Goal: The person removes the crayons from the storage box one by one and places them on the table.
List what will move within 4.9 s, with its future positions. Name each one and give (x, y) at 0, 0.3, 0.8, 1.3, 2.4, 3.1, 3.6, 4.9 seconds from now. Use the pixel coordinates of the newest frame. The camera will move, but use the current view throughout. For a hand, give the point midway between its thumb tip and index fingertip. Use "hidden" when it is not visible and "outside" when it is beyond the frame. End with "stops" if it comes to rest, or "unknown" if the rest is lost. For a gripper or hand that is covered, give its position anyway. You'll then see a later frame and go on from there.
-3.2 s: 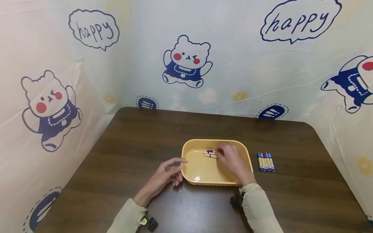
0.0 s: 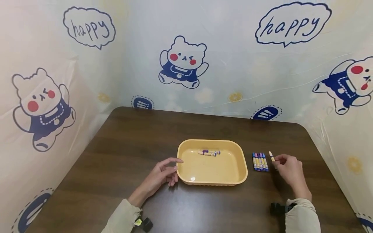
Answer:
right hand: (270, 162) (268, 163) (264, 164) (264, 162) (243, 148) (205, 154) (203, 159) (205, 158)

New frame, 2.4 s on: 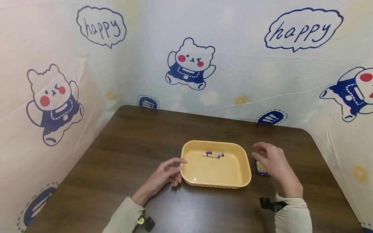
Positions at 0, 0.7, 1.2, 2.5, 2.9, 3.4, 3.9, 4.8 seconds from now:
pale pink crayon: (211, 155) (211, 155) (211, 158) (212, 156) (219, 154) (240, 156) (277, 162) (275, 168)
right hand: (248, 151) (210, 156) (207, 161) (209, 159) (216, 159) (237, 160) (273, 165) (273, 168)

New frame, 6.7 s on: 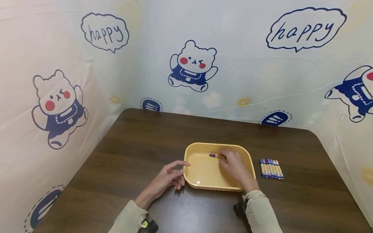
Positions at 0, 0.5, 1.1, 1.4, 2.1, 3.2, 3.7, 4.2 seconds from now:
purple crayon: (218, 156) (219, 162) (217, 163) (217, 162) (228, 154) (281, 157) (283, 163) (283, 169)
right hand: (214, 157) (214, 164) (212, 165) (211, 164) (223, 155) (276, 159) (279, 165) (279, 168)

